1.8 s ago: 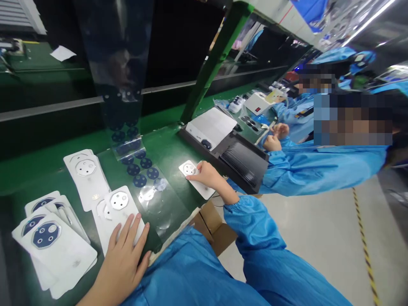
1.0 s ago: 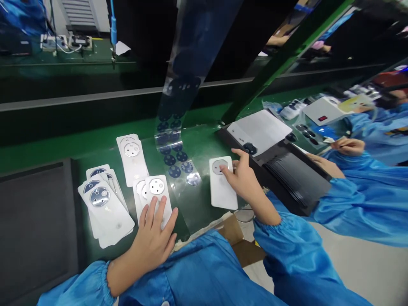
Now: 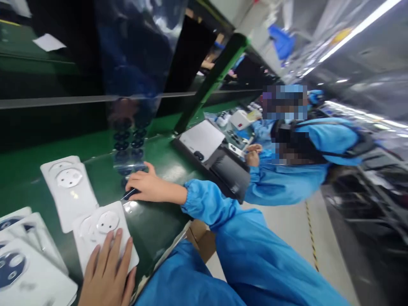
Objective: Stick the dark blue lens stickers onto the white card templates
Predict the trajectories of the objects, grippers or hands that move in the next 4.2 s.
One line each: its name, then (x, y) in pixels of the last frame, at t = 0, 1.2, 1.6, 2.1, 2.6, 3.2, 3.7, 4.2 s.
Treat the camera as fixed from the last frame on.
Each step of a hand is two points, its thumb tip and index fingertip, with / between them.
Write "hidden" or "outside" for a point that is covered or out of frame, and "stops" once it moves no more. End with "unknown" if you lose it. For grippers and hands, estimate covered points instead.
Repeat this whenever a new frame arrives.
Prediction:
white card template: (115, 240) (117, 240) (116, 243) (120, 241) (122, 241) stops
dark blue lens sticker: hidden hidden (130, 187) (106, 226) (111, 226) stops
left hand: (137, 265)/(136, 237) (136, 266)/(136, 240) (138, 268)/(136, 241) (135, 267)/(128, 241) stops

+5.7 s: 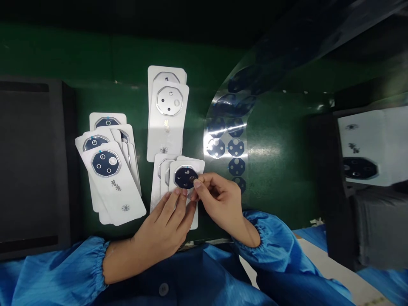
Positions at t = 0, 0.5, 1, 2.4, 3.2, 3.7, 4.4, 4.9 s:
white card template: (186, 195) (186, 194) (186, 194) (111, 178) (103, 178) stops
dark blue lens sticker: (186, 178) (186, 177) (187, 178) (106, 155) (100, 155) stops
dark blue lens sticker: hidden hidden hidden hidden hidden (245, 193) (185, 187) (185, 185)
left hand: (187, 224)/(194, 201) (187, 224)/(194, 201) (189, 229)/(195, 206) (188, 235)/(190, 206) (188, 233)/(194, 207) stops
right hand: (195, 181)/(195, 189) (195, 181)/(195, 188) (192, 175)/(209, 183) (86, 160)/(92, 141) (214, 153)/(214, 137) (240, 187)/(251, 188) (193, 188)/(194, 188) (187, 195)/(195, 181)

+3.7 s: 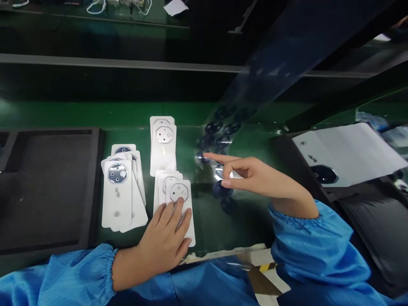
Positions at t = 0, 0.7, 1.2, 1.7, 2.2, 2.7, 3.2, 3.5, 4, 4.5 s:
dark blue lens sticker: (221, 189) (181, 192) stops
right hand: (215, 183)/(227, 187) (186, 190)/(188, 192) (182, 197)/(189, 188) (182, 193)/(186, 190) stops

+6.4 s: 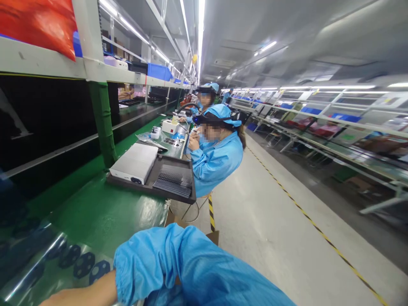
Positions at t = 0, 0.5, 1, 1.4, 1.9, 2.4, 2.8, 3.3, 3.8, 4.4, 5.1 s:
dark blue lens sticker: hidden hidden hidden hidden (83, 278) (83, 277) outside outside outside outside outside

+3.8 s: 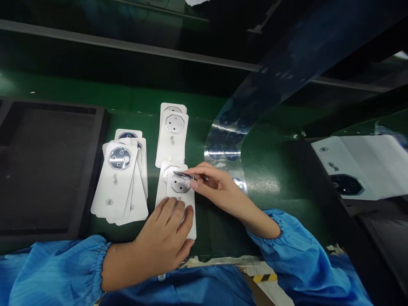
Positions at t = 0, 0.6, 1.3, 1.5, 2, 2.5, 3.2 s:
right hand: (189, 182)/(184, 175) (184, 184)/(186, 174) (184, 181)/(187, 180) (185, 180)/(187, 179) (184, 181)/(188, 180) (185, 180)/(187, 179) (176, 175)/(190, 170)

